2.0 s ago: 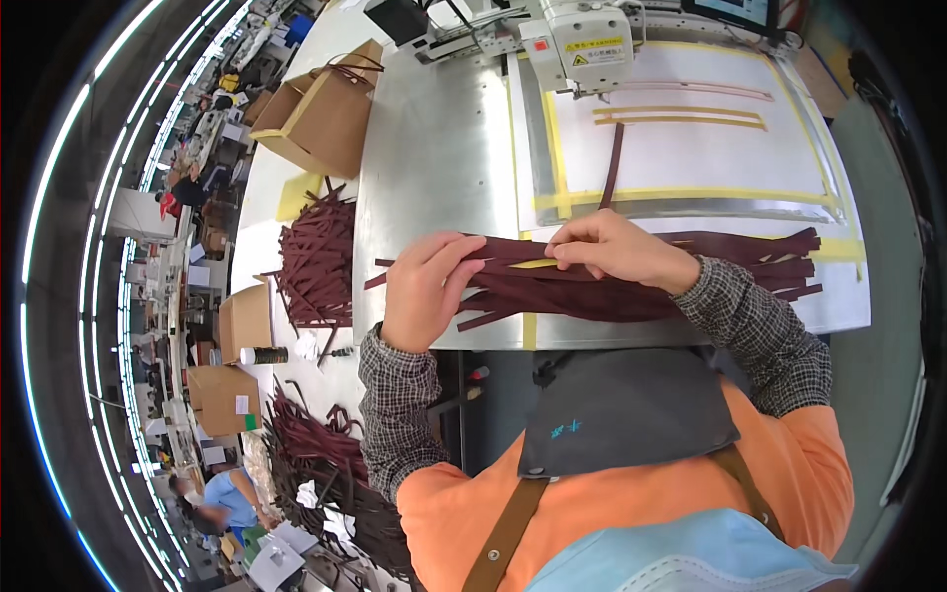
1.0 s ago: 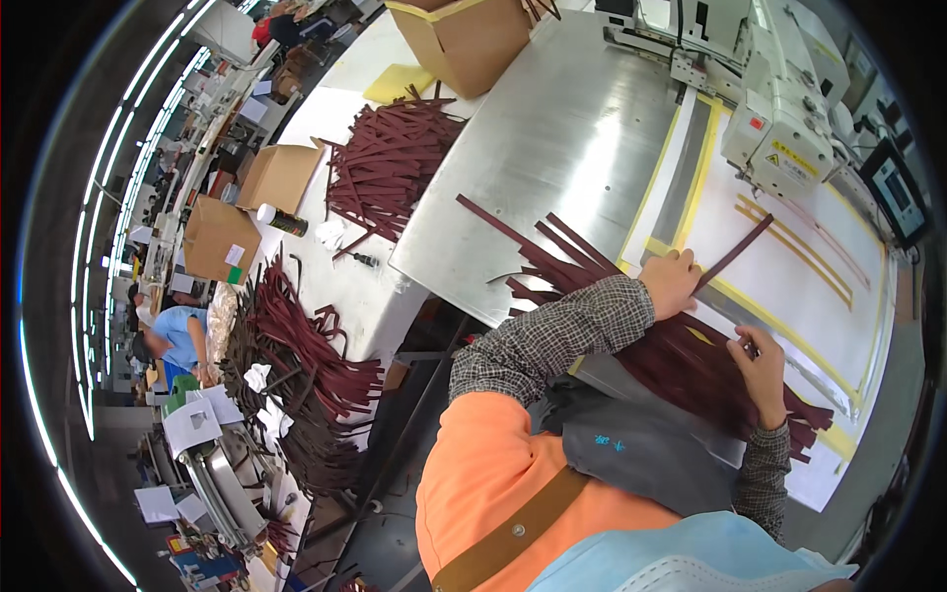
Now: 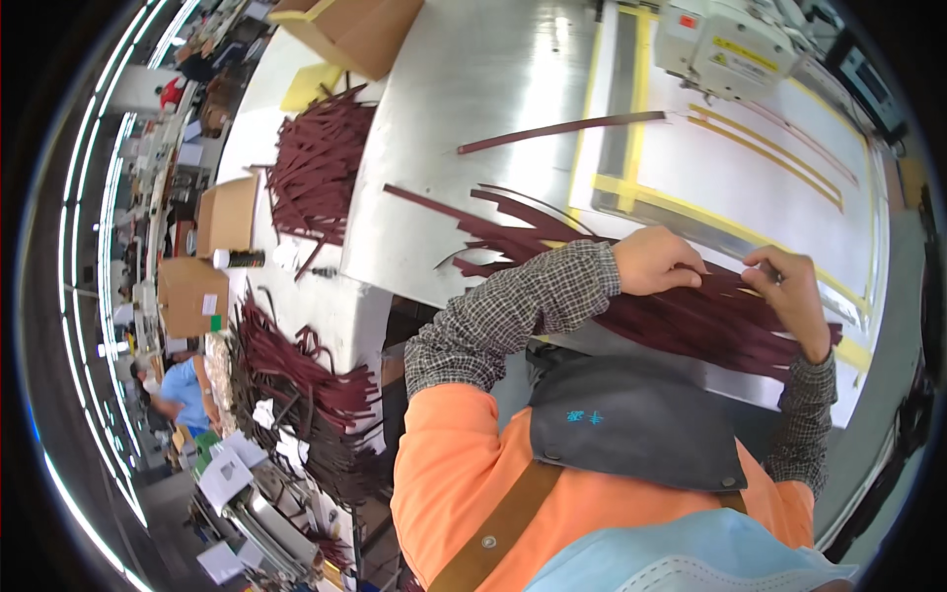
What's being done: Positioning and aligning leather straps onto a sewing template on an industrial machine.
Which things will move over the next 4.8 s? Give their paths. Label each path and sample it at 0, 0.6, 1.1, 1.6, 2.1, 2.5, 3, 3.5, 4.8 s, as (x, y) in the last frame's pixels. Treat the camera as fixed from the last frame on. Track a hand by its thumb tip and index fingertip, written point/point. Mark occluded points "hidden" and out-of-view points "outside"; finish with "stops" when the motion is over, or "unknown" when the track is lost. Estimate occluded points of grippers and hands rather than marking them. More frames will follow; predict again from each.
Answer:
long maroon leather strap: (722, 272) (763, 237) (788, 218) (796, 250) (791, 248) (794, 240) (793, 240) (790, 240) (816, 206)
small dark thread snips: (771, 272) (868, 290) (793, 234) (709, 204) (713, 211) (722, 221) (724, 227) (721, 226) hidden
left hand: (694, 287)/(697, 271) (630, 182)/(626, 185) (674, 171)/(687, 158) (678, 185)/(681, 174) (674, 188)/(675, 176) (684, 207)/(689, 195) (685, 210)/(687, 201) (685, 211)/(687, 205) (685, 127)/(692, 121)
right hand: (744, 273)/(751, 265) (849, 287)/(850, 289) (786, 228)/(789, 218) (698, 204)/(696, 202) (703, 213)/(703, 205) (708, 217)/(712, 211) (710, 222)/(715, 216) (708, 223)/(711, 217) (708, 121)/(719, 137)

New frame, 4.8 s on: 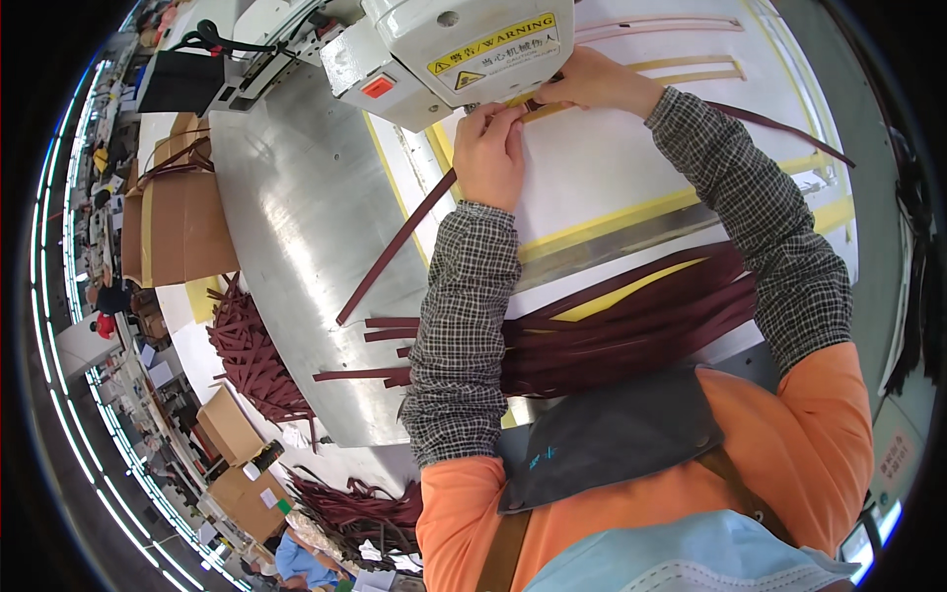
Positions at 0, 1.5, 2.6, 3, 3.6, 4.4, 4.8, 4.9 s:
long maroon leather strap: (718, 107) (708, 93) (651, 231) (623, 244) (640, 249) (610, 254) (628, 202) (634, 113)
small dark thread snips: hidden (569, 91) (740, 88) (674, 78) (585, 78) (580, 93) (624, 76) (660, 70)
right hand: (538, 94)/(563, 99) (561, 101)/(562, 85) (711, 75)/(700, 61) (569, 85)/(578, 84) (572, 87)/(590, 90) (566, 95)/(582, 96) (610, 81)/(628, 75) (642, 73)/(659, 74)

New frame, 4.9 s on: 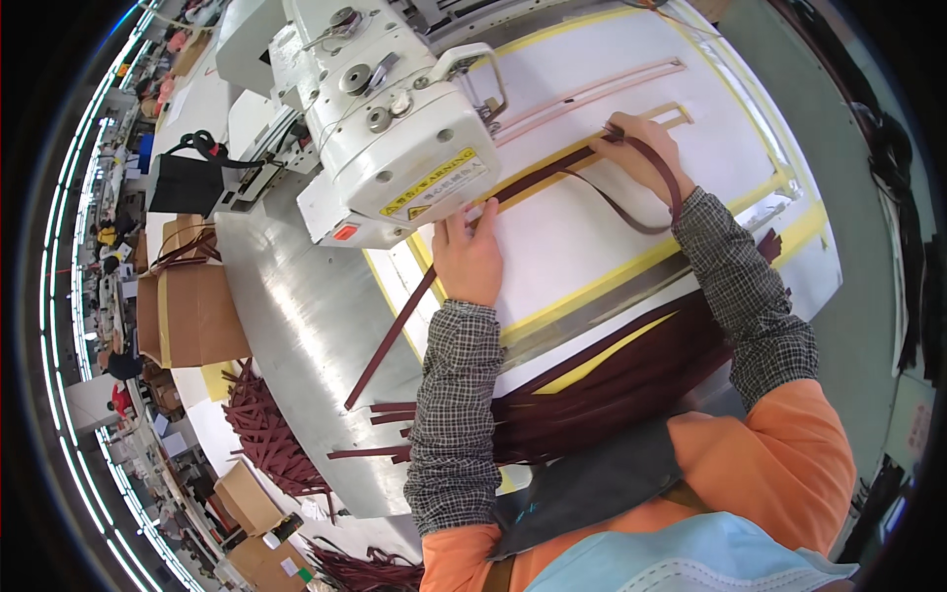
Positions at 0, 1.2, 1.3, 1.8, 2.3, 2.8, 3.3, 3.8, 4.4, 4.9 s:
long maroon leather strap: (592, 185) (581, 151) (583, 151) (567, 159) (576, 155) (571, 158) (581, 151) (568, 158) stops
small dark thread snips: (611, 135) (678, 142) (683, 142) (643, 160) (616, 173) (587, 187) (557, 204) (676, 143) (639, 145) (510, 227)
right hand: (595, 143)/(612, 139) (677, 139)/(666, 112) (678, 138)/(669, 111) (632, 152)/(631, 127) (502, 226)/(502, 199) (655, 140)/(653, 123) (551, 197)/(545, 182) (667, 133)/(671, 113) (631, 145)/(640, 122) (508, 228)/(503, 194)

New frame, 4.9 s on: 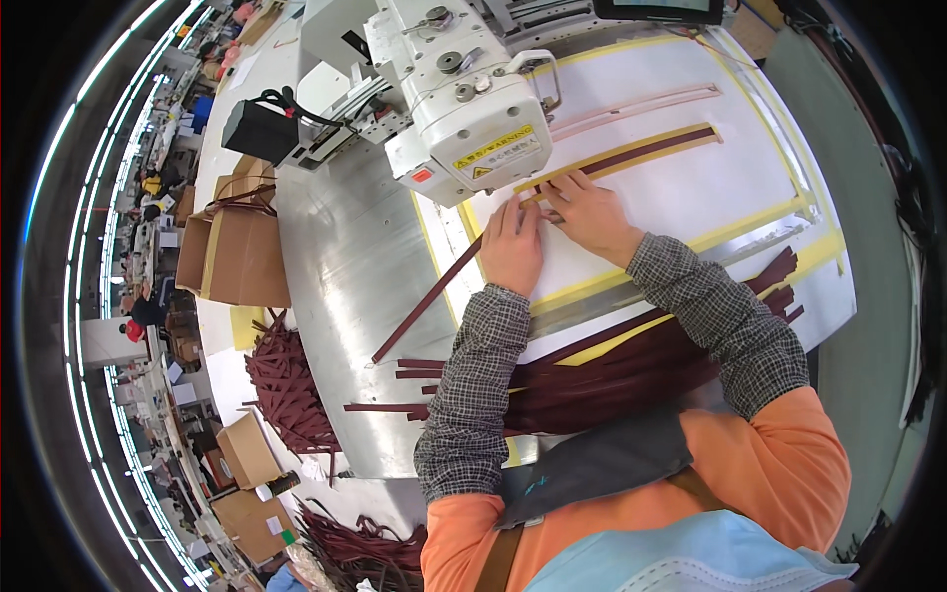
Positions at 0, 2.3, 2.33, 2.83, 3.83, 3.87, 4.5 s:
long maroon leather strap: (610, 161) (548, 174) (549, 174) (532, 181) (477, 207) (476, 208) (457, 217)
small dark thread snips: (552, 216) (566, 204) (565, 203) (607, 187) (558, 206) stops
left hand: (532, 222)/(532, 202) (532, 207)/(519, 185) (531, 208)/(518, 186) (502, 221)/(493, 199) (531, 205)/(526, 181) (529, 206)/(524, 182) (519, 216)/(515, 190)
right hand: (550, 217)/(549, 186) (560, 201)/(567, 169) (558, 202)/(565, 170) (595, 183)/(601, 156) (553, 206)/(555, 175) (553, 208)/(555, 176) (554, 211)/(550, 184)

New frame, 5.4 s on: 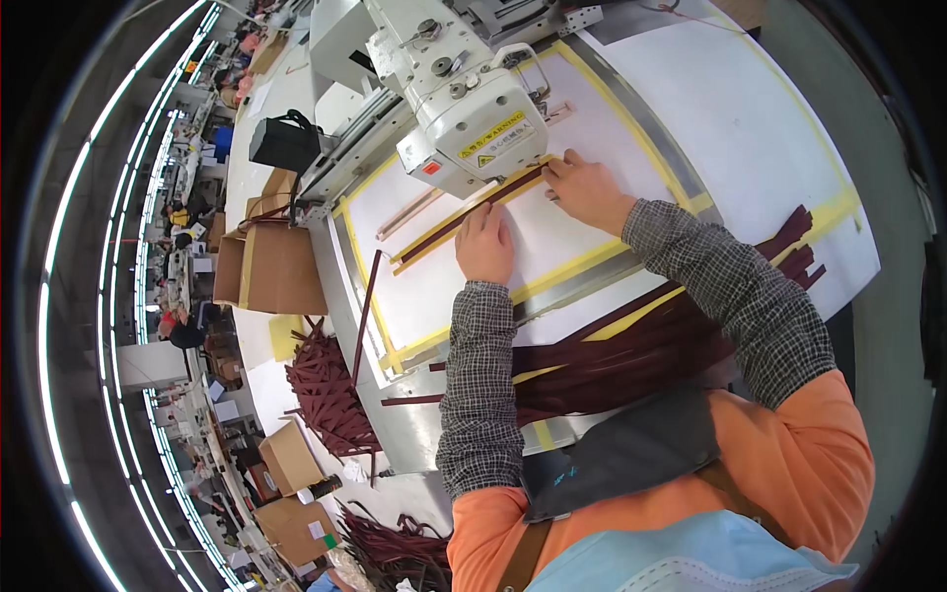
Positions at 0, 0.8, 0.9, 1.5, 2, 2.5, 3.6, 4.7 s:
long maroon leather strap: (471, 213) (498, 182) (500, 179) (505, 174) (591, 120) hidden (556, 139) (526, 160)
small dark thread snips: hidden hidden hidden (607, 121) (589, 163) hidden (577, 177) (585, 169)
left hand: (502, 223)/(498, 205) (558, 169)/(550, 160) (556, 166)/(549, 166) (533, 199)/(529, 199) (552, 206)/(552, 198) (555, 202)/(550, 186) (521, 202)/(512, 185) (529, 197)/(518, 179)
right hand: (552, 196)/(552, 177) (574, 161)/(563, 141) (572, 163)/(564, 147) (599, 133)/(602, 116) (591, 160)/(582, 145) unknown

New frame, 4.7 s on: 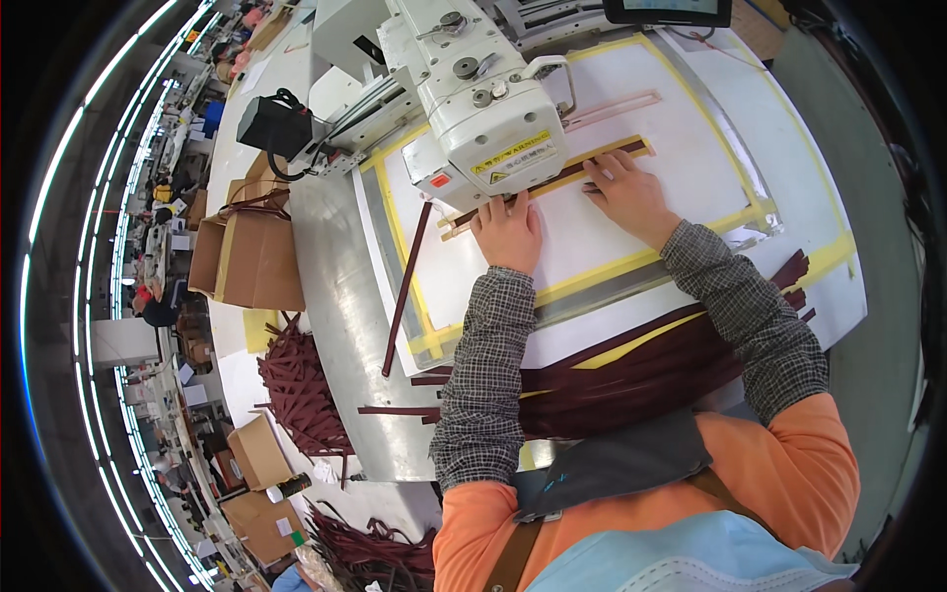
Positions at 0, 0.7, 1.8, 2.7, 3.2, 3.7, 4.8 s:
folded maroon leather strap: (404, 287) (404, 287) (404, 287) (374, 277) (297, 355) (437, 539) hidden
long maroon leather strap: (549, 182) (515, 194) (470, 214) (468, 256) (468, 256) (540, 342) (559, 350)
small dark thread snips: (592, 188) (599, 185) (572, 205) (714, 244) (708, 258) hidden hidden
left hand: (531, 210)/(522, 190) (513, 220)/(508, 197) (529, 213)/(535, 184) (379, 266)/(365, 259) (307, 346)/(302, 341) (413, 427)/(406, 407) (382, 373)/(374, 360)
right hand: (591, 191)/(591, 164) (599, 188)/(597, 164) (572, 209)/(565, 180) (703, 242)/(704, 227) (696, 257)/(697, 242) (555, 253)/(532, 250) (592, 349)/(587, 350)

